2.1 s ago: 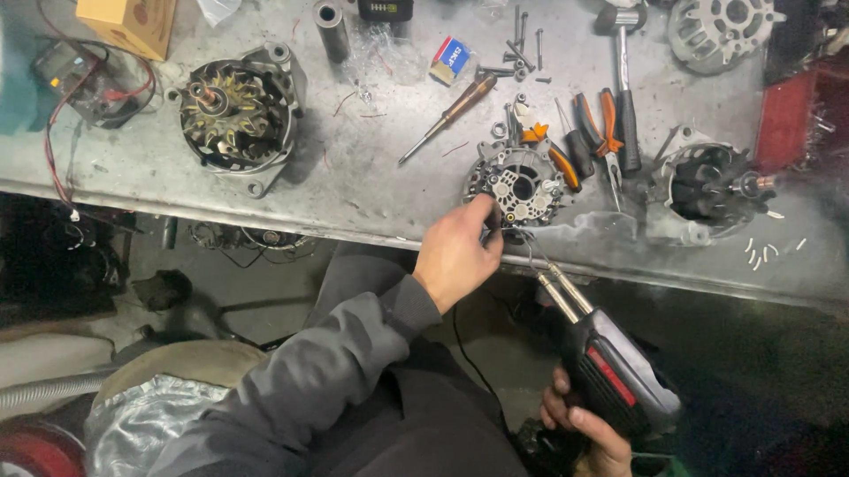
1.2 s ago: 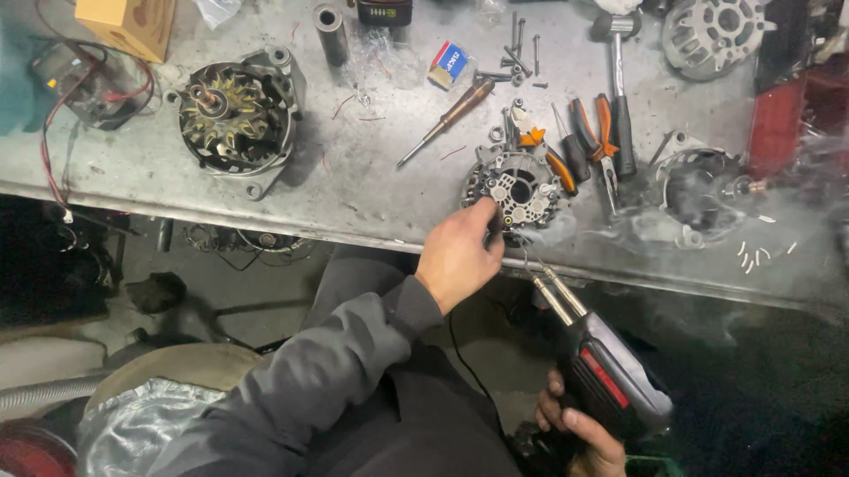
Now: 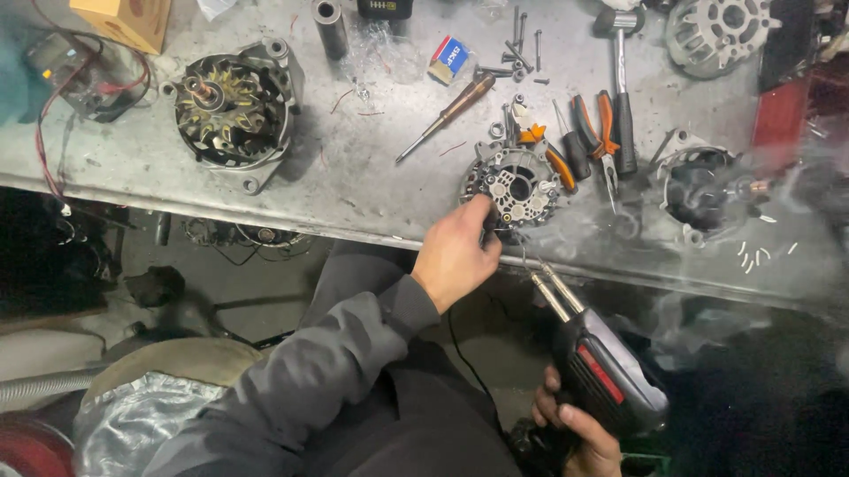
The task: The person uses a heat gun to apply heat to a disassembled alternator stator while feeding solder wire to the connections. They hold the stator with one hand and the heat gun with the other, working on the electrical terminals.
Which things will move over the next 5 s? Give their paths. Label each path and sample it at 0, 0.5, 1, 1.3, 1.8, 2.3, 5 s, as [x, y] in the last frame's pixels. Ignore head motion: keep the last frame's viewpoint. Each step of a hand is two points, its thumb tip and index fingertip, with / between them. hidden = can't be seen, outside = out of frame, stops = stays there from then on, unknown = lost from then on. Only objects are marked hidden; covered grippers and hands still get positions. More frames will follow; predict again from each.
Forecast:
black and red soldering gun: [602, 367] [606, 369] [607, 370] [604, 370] [614, 373] [624, 374] hidden
blue spool of solder wire: [484, 235] hidden hidden hidden [480, 231] [444, 348] [464, 261]
left hand: [491, 235]/[487, 213] [492, 237]/[489, 217] [494, 236]/[491, 214] [493, 235]/[491, 214] [495, 228]/[488, 208] [443, 312]/[452, 317] [472, 232]/[481, 224]
right hand: [565, 411]/[574, 350] [568, 414]/[576, 351] [569, 413]/[573, 351] [562, 408]/[574, 352] [575, 416]/[572, 364] [596, 411]/[591, 355] unknown

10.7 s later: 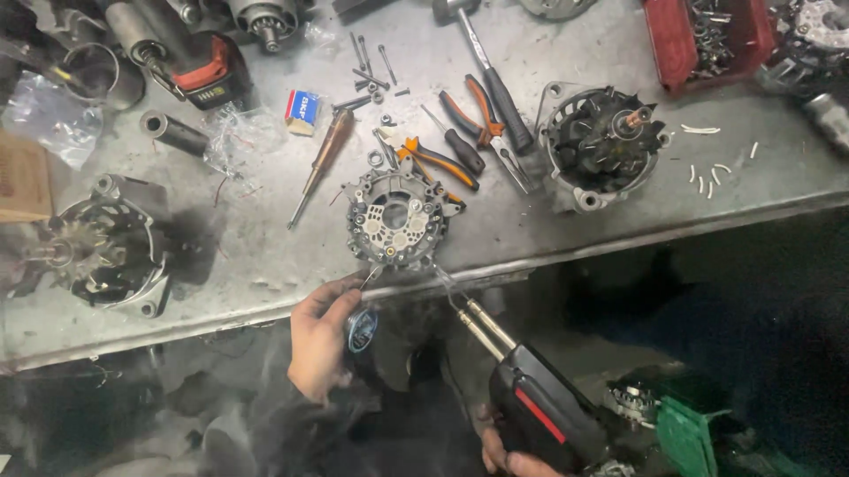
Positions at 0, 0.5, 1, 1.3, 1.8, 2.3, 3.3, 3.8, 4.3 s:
black and red soldering gun: hidden hidden [534, 381] [534, 380] [542, 380] [535, 381] [571, 385] hidden hidden
blue spool of solder wire: [361, 330] [369, 329] [374, 332] [377, 328] [381, 329] stops
left hand: [354, 294]/[358, 283] [363, 294]/[368, 283] [369, 297]/[374, 286] [370, 295]/[376, 284] [373, 294]/[379, 284] [376, 294]/[381, 283] [383, 296]/[389, 285] [383, 293]/[388, 283] [377, 296]/[382, 283]

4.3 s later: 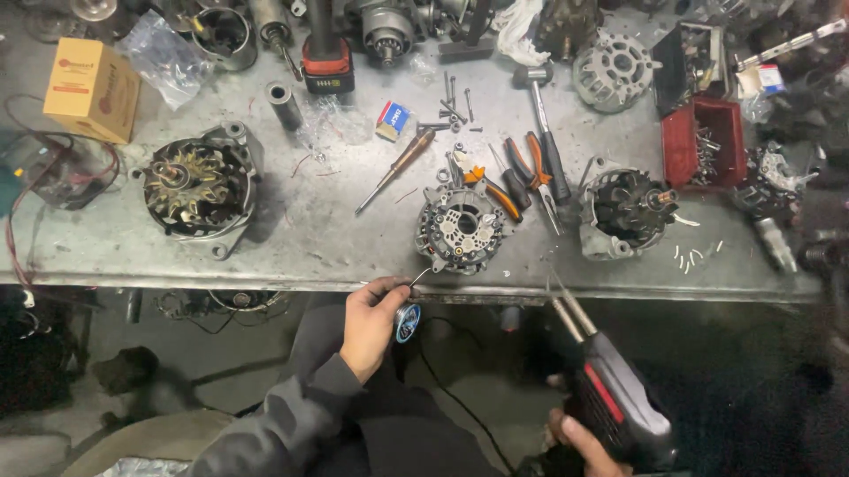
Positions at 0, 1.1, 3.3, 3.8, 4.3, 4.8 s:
black and red soldering gun: hidden [558, 381] hidden [583, 412] [583, 403] [582, 391]
blue spool of solder wire: [406, 322] [404, 323] [434, 313] [434, 297] [440, 281] [442, 277]
left hand: [405, 289]/[410, 279] [403, 291]/[409, 282] [444, 289]/[446, 275] [437, 280]/[437, 274] [443, 274]/[445, 266] [446, 269]/[444, 264]

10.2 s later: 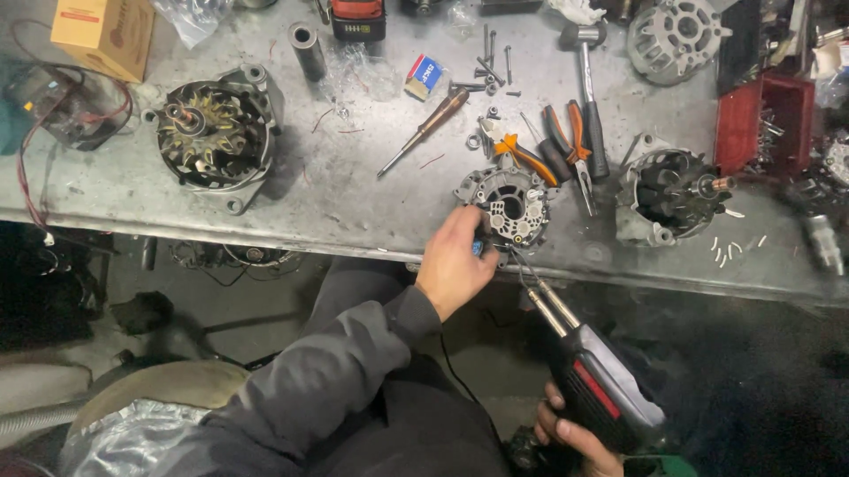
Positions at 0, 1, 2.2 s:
black and red soldering gun: [602, 379] [625, 393] [638, 390]
blue spool of solder wire: [476, 246] [468, 248] [461, 435]
left hand: [490, 247]/[482, 223] [483, 245]/[477, 227] [481, 462]/[473, 414]
right hand: [562, 426]/[572, 363] [572, 430]/[578, 371] [598, 431]/[602, 371]

